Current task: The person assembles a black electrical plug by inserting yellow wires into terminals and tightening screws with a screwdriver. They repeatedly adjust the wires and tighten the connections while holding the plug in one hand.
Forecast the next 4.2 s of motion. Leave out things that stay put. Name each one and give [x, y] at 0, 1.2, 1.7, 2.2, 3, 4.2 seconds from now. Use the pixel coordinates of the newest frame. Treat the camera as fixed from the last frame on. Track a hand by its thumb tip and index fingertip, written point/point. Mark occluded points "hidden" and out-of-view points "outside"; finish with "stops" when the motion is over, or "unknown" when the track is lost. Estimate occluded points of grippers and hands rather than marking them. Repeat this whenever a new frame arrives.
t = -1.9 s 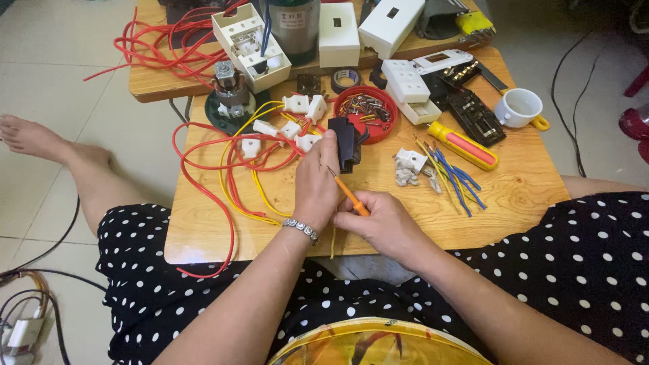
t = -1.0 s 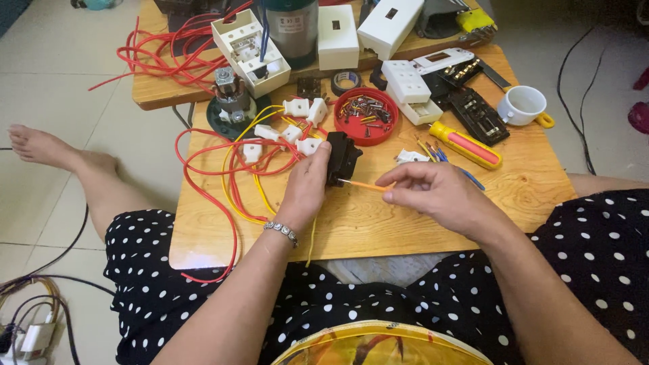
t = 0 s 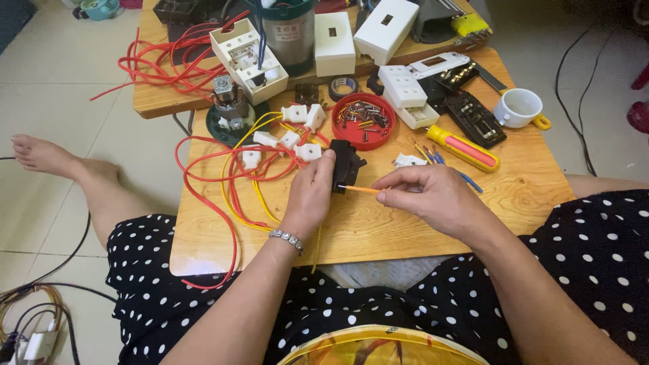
black plug-like switch block: [345, 165] [355, 173] stops
small orange tester screwdriver: [369, 191] [376, 202] [376, 203] [376, 206] [375, 205] [371, 203]
short yellow wire: [317, 249] [317, 267] [317, 269] stops
left hand: [330, 153]/[341, 173] [344, 165]/[344, 176] stops
right hand: [383, 203]/[378, 191] [394, 201]/[386, 207] [390, 209]/[380, 211] [385, 202]/[382, 216] [388, 209]/[378, 212] [384, 206]/[374, 207]

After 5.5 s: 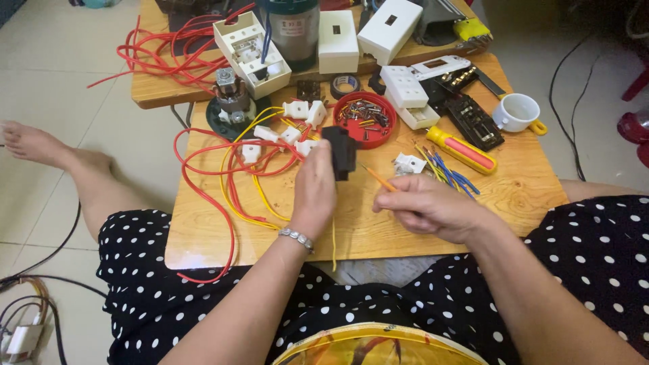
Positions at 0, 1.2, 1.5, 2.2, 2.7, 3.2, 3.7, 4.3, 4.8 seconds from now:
black plug-like switch block: [341, 152] [332, 147] [325, 146] [337, 154] [339, 155] [338, 156] [332, 165] [326, 168] [323, 173]
small orange tester screwdriver: [382, 180] [353, 180] [386, 161] [375, 189] stops
large yellow and red screwdriver: [456, 148] [456, 148] [456, 148] [456, 148] [449, 137] [483, 170] [497, 226] [473, 224] [466, 213]
short yellow wire: [335, 235] [342, 227] [331, 218] [334, 223] [336, 227] [335, 227] [301, 239] [292, 243] [289, 248]
left hand: [321, 144]/[337, 157] [308, 138]/[339, 158] [300, 133]/[330, 152] [313, 140]/[340, 162] [316, 145]/[340, 165] [315, 147]/[340, 169] [314, 151]/[332, 175] [306, 154]/[325, 180] [314, 161]/[310, 188]
right hand: [383, 195]/[383, 208] [334, 204]/[341, 206] [376, 181]/[377, 170] [398, 163]/[403, 156] [438, 141]/[443, 133] [458, 179]/[479, 182] [491, 232]/[473, 224] [466, 227]/[452, 228] [456, 228]/[451, 206]

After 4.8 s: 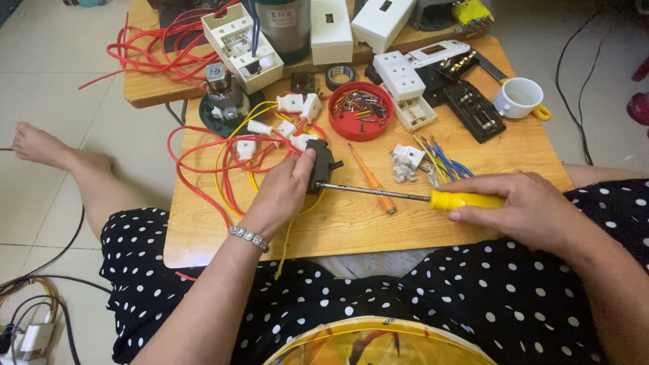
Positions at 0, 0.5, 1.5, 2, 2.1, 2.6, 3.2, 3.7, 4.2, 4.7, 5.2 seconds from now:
large yellow and red screwdriver: [464, 202] [460, 215] [466, 209] [460, 213] [460, 211] [461, 212] [462, 217] [462, 217] [463, 217] [462, 219] [462, 212]
short yellow wire: [287, 241] [289, 247] [298, 255] [296, 260] stops
left hand: [309, 153]/[307, 180] [310, 160]/[308, 179] [314, 165]/[309, 180] stops
right hand: [455, 217]/[451, 195] [459, 236]/[456, 209] [472, 201]/[455, 203] [468, 222]/[454, 213] [469, 216]/[454, 213] [471, 218]/[461, 211] [473, 232]/[461, 220] [473, 227]/[454, 210] [466, 202]/[462, 229] [466, 220]/[454, 221] [468, 219]/[453, 211]

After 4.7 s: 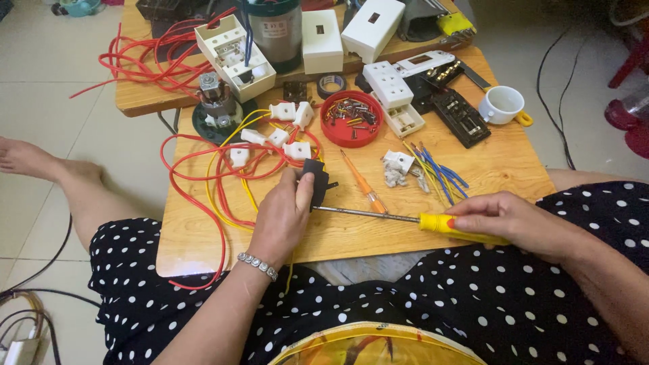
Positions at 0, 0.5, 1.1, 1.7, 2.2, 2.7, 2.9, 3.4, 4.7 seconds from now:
black plug-like switch block: [315, 184] [315, 182] [317, 185] [316, 183] [321, 186] [307, 179] [293, 173] [304, 174] [301, 172]
large yellow and red screwdriver: [453, 226] [454, 220] [457, 225] [451, 218] [456, 224] [474, 213] [468, 214] [456, 214] [442, 211]
short yellow wire: [291, 271] [292, 269] [290, 273] [288, 275] [284, 278] [278, 259] [276, 250] [291, 253] [281, 256]
left hand: [308, 179]/[304, 184] [309, 177]/[306, 183] [308, 180]/[306, 186] [307, 176]/[305, 183] [317, 181]/[305, 183] [293, 169]/[307, 174] [269, 160]/[301, 174] [280, 162]/[315, 174] [291, 165]/[298, 168]
right hand: [458, 227]/[446, 228] [459, 226]/[445, 218] [460, 208]/[455, 231] [457, 225]/[439, 214] [455, 215]/[436, 217] [481, 221]/[461, 208] [476, 221]/[455, 209] [459, 218]/[441, 207] [445, 219]/[432, 201]

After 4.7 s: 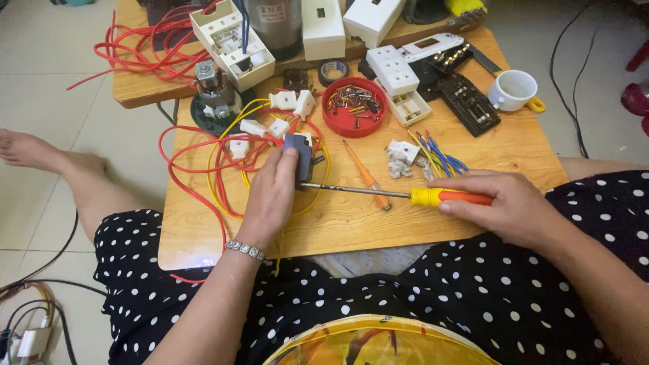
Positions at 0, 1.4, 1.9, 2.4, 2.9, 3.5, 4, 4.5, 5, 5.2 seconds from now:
black plug-like switch block: [299, 160] [309, 164] [310, 163] [310, 164] [310, 163] [316, 150] [334, 148] [324, 153] [314, 154] [312, 152]
large yellow and red screwdriver: [445, 199] [450, 203] [454, 203] [450, 208] [453, 203] [468, 161] [462, 156] [477, 141] [451, 117] [445, 121]
short yellow wire: [280, 245] [284, 261] [287, 261] [284, 262] [280, 261] [328, 197] [353, 221] [337, 221] [322, 223] [317, 221]
left hand: [289, 153]/[297, 156] [302, 160]/[301, 161] [302, 157]/[305, 161] [304, 159]/[303, 161] [302, 157]/[299, 158] [308, 150]/[322, 144] [318, 154]/[346, 151] [308, 157]/[340, 154] [294, 152]/[329, 145] [293, 155]/[331, 158]
right hand: [447, 207]/[435, 189] [448, 203]/[439, 211] [453, 223]/[438, 203] [450, 216]/[431, 219] [447, 208]/[430, 212] [462, 159]/[445, 164] [461, 158]/[449, 144] [480, 149]/[486, 130] [446, 134]/[463, 104] [441, 142]/[457, 108]

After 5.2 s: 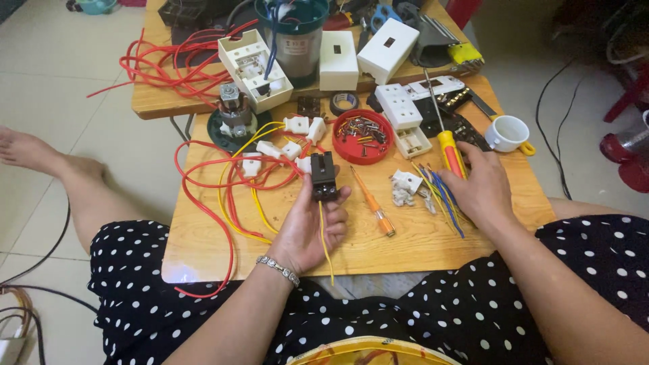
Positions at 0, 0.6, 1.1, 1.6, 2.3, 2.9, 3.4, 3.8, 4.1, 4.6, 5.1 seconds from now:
black plug-like switch block: [323, 175] [329, 170] [328, 167] [325, 166] [331, 166] [330, 166] [329, 166] [332, 169] [333, 169] [339, 168] [341, 167]
short yellow wire: [323, 242] [323, 239] [327, 234] [327, 227] [337, 230] [360, 224] [347, 223] [347, 226] [348, 227] [353, 231] [355, 227]
short yellow wire: hidden hidden hidden hidden [423, 168] [412, 218] [371, 241] stops
left hand: [306, 176]/[341, 182] [306, 164]/[337, 181] [309, 163]/[337, 173] [302, 161]/[341, 163] [312, 161]/[339, 172] [318, 162]/[344, 171] [309, 163]/[341, 171] [314, 163]/[344, 174] [316, 162]/[344, 172] [323, 162]/[350, 175] [326, 162]/[352, 175]
right hand: [443, 175]/[459, 145] [447, 167]/[451, 159] [435, 173]/[432, 166] [425, 183]/[431, 180] [429, 186]/[434, 181] [402, 186]/[398, 183] [363, 222]/[358, 221] [364, 223]/[359, 221] [365, 221]/[359, 220] [365, 219]/[359, 218] [358, 217]/[362, 218]

